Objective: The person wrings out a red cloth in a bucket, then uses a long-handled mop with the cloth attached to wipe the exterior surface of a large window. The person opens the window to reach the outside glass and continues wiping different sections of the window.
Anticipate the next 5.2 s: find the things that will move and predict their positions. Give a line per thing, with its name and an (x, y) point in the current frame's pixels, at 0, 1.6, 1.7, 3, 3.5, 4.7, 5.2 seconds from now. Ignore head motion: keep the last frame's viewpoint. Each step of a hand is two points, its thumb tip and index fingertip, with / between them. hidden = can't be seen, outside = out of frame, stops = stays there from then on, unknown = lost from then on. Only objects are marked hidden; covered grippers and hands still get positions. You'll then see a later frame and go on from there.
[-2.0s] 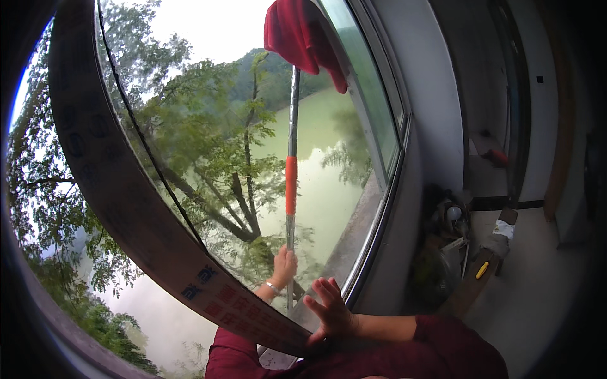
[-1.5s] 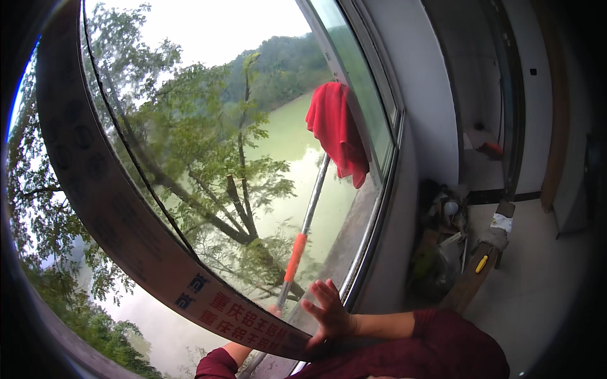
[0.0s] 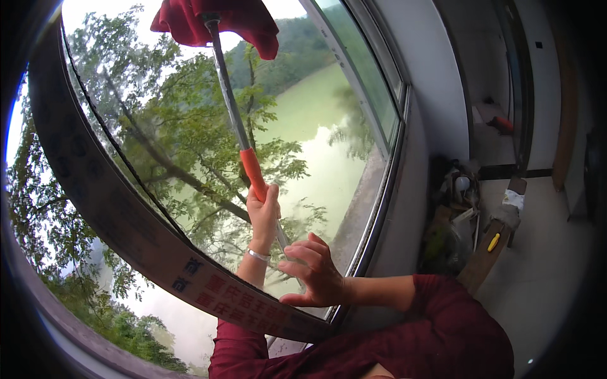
long-handled mop with red cloth: (251, 166) (239, 101) (236, 125) (285, 160) (284, 264) (123, 241) (209, 277)
left hand: (276, 192)/(270, 192) (263, 134)/(256, 138) (260, 145)/(253, 148) (301, 184)/(294, 182) (288, 284)/(282, 279) (149, 245)/(146, 248) (225, 266)/(220, 263)
right hand: (281, 300)/(281, 265) (286, 289)/(286, 253) (286, 288)/(285, 253) (290, 287)/(292, 251) (287, 288)/(285, 253) (291, 281)/(290, 252) (299, 291)/(297, 267)

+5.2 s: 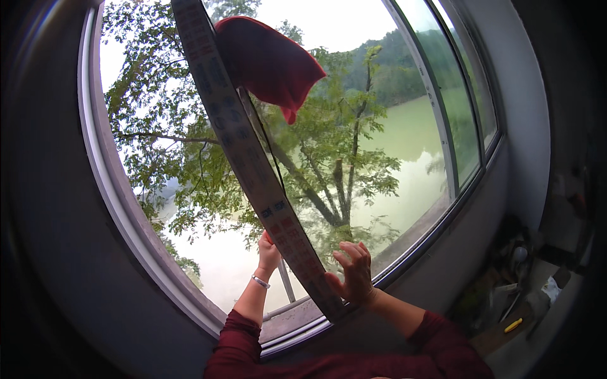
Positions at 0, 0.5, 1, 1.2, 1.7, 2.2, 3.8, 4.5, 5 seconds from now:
long-handled mop with red cloth: (268, 238) (283, 151) (294, 178) (311, 195) (265, 89) (285, 51) (159, 145) (93, 262) (150, 364)
left hand: (285, 235)/(283, 231) (305, 172)/(300, 176) (299, 216)/(301, 221) (300, 251)/(310, 248) (288, 119)/(282, 126) (310, 69)/(304, 72) (180, 154)/(186, 162) unknown
right hand: (328, 274)/(336, 254) (334, 279)/(340, 262) (335, 283)/(342, 264) (337, 282)/(344, 264) (341, 279)/(349, 260) unknown

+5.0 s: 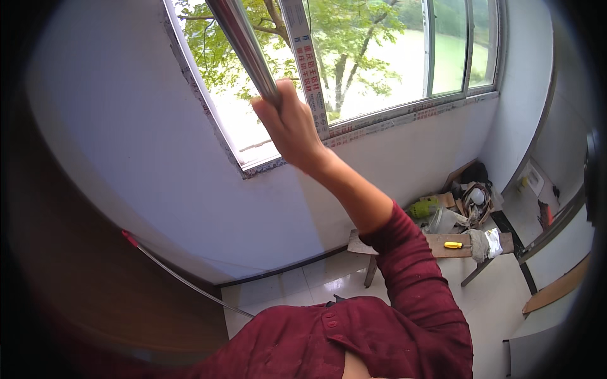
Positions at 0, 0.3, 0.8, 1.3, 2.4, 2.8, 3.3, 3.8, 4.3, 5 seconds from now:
long-handled mop with red cloth: (247, 47) (392, 111) (409, 186) (372, 53) (454, 121) (483, 35) (467, 105) (480, 95) (494, 43) (475, 171)
right hand: (254, 104)/(274, 100) (363, 236)/(375, 236) (431, 326)/(433, 329) (423, 246)/(425, 248) (479, 271)/(478, 276) (501, 122)/(496, 136) (502, 233)/(501, 237) (508, 225)/(507, 230) (503, 97)/(501, 108) (514, 250)/(514, 257)

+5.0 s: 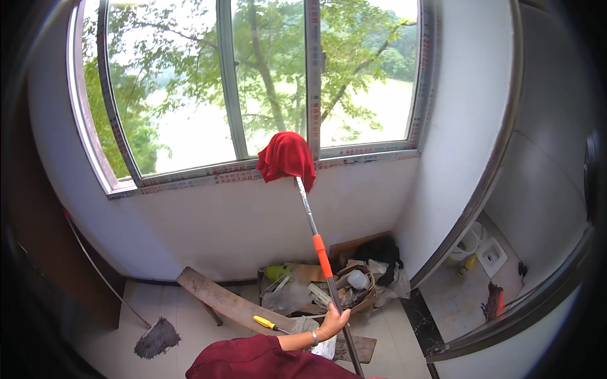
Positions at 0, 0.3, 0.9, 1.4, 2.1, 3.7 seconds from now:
long-handled mop with red cloth: (322, 256) (331, 217) (363, 211) (406, 71) (382, 58) (277, 206)
left hand: (350, 308)/(341, 304) (357, 279)/(344, 274) (374, 283)/(365, 276) (411, 180)/(403, 167) (392, 210)/(384, 201) (331, 291)/(327, 293)
right hand: (361, 368)/(366, 375) (362, 357)/(365, 364) (356, 340)/(358, 349) (383, 251)/(376, 264) (376, 247)/(372, 259) (349, 343)/(357, 344)

